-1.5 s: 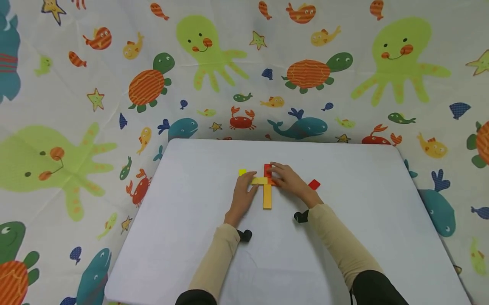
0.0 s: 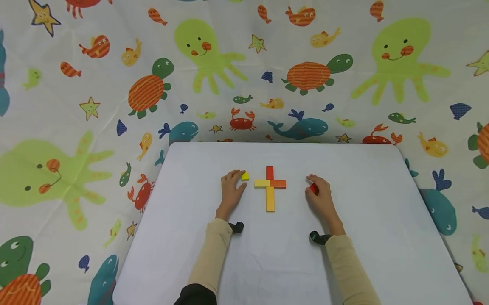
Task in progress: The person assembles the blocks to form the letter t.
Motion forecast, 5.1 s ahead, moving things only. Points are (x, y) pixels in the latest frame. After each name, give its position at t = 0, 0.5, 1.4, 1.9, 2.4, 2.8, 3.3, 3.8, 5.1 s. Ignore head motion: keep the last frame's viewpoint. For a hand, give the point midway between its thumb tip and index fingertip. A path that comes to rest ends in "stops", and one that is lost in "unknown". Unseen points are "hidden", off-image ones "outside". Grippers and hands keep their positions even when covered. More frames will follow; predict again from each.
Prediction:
yellow cube block: (245, 176) (243, 181) (245, 187) (249, 195) (254, 201) (259, 206) (262, 209) (266, 213) (273, 216)
left hand: (241, 178) (240, 181) (241, 188) (246, 195) (250, 202) (255, 207) (259, 210) (262, 215) (268, 220)

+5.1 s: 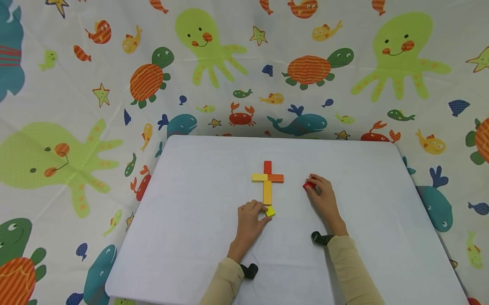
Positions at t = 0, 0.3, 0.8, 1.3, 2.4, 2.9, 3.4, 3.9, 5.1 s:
red rectangular block: (309, 185) (310, 184) (309, 186) (309, 186) (306, 190) (304, 193) (304, 196) (300, 198) (293, 203)
right hand: (303, 185) (303, 185) (308, 184) (306, 186) (303, 190) (302, 193) (301, 196) (298, 198) (289, 205)

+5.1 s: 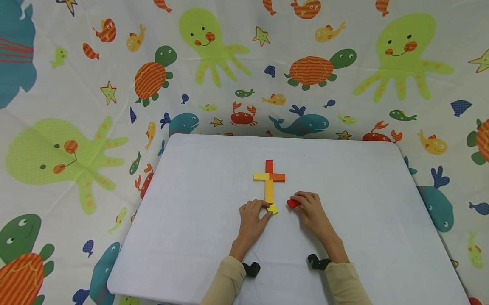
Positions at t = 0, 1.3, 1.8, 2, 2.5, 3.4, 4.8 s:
red rectangular block: (294, 202) (291, 210) (288, 214) stops
left hand: (267, 210) (267, 210) (267, 210) (267, 210) (267, 209) (267, 209) (259, 202)
right hand: (291, 204) (286, 213) (282, 217) (281, 217) (280, 218) (280, 218) (286, 206)

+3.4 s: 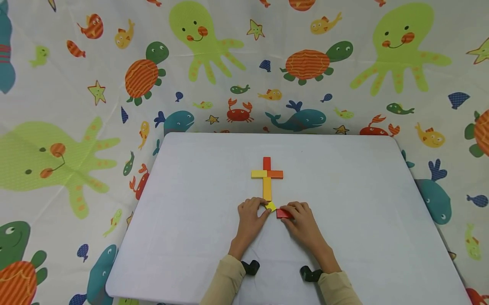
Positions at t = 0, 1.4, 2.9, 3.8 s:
left hand: (265, 207) (257, 200) (260, 180) (259, 181)
right hand: (278, 216) (284, 204) (266, 171) (265, 173)

